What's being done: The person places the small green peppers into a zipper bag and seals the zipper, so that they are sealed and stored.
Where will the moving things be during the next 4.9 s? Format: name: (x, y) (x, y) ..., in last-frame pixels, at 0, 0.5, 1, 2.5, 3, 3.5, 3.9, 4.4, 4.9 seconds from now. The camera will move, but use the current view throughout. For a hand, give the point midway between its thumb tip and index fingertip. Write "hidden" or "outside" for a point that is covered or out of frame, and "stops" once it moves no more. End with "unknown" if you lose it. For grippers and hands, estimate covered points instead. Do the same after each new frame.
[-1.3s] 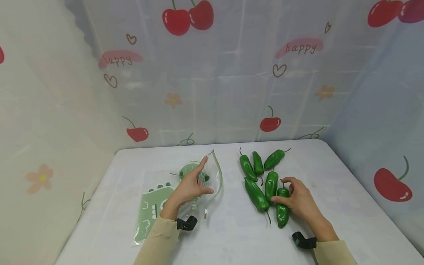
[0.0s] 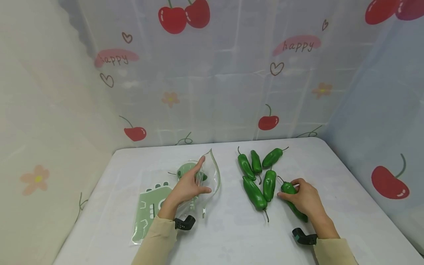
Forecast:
green pepper: (293, 200) (295, 188) (291, 180) (269, 174) (263, 176) (252, 177) (248, 175) (240, 177) (233, 178)
right hand: (288, 189) (292, 182) (289, 175) (267, 175) (260, 177) (251, 178) (248, 176) (242, 179) (235, 179)

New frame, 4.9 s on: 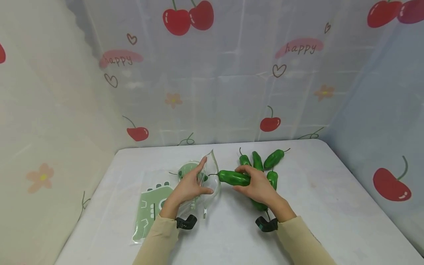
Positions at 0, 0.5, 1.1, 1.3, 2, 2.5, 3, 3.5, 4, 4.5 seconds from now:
green pepper: (235, 178) (231, 178) (226, 178) (224, 178) (219, 179) (218, 176) (216, 176) (212, 176) (208, 177) (205, 175)
right hand: (237, 180) (233, 179) (228, 178) (226, 178) (221, 178) (222, 176) (224, 173) (223, 174) (222, 175) (217, 176)

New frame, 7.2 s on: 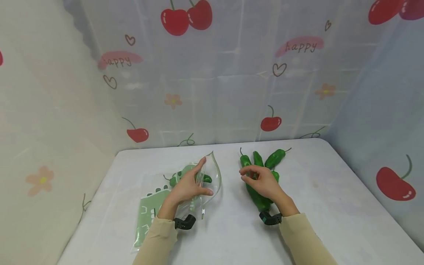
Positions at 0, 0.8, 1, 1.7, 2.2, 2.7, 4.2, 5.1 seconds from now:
green pepper: (275, 177) (272, 188) (272, 188) (271, 190) (273, 191) (275, 192) (249, 181) (228, 177)
right hand: (242, 176) (272, 173) (275, 176) (276, 184) (279, 184) (281, 186) (259, 179) (241, 176)

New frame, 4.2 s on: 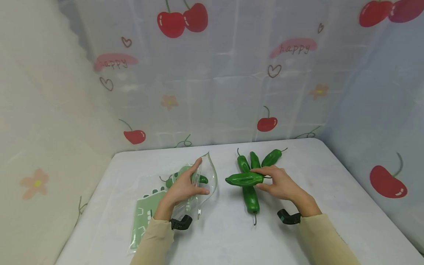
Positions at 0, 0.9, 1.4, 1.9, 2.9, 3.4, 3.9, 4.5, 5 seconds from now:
green pepper: (245, 180) (225, 176) (223, 177) (220, 178) (212, 183) (209, 182) (208, 182) (206, 182) (204, 183)
right hand: (256, 179) (238, 176) (235, 177) (231, 178) (221, 183) (221, 180) (221, 180) (221, 178) (216, 179)

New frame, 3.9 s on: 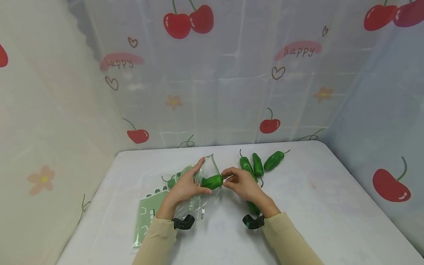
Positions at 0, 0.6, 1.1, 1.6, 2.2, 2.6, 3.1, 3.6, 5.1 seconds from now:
green pepper: (211, 183) (209, 182) (207, 183) (205, 182) (204, 183) (202, 182) (200, 183) (198, 183) hidden
right hand: (224, 180) (223, 179) (219, 180) (218, 175) (219, 177) (215, 180) (212, 182) (218, 180) (249, 187)

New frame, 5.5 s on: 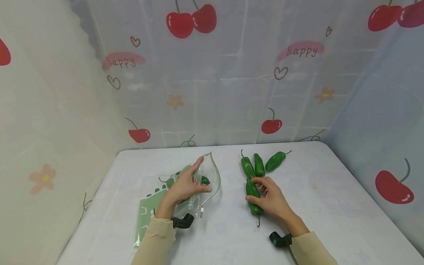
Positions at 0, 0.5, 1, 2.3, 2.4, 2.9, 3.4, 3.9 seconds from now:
right hand: (250, 190) (249, 193) (250, 195) (256, 196) (259, 196) (261, 196) (263, 191) (261, 187)

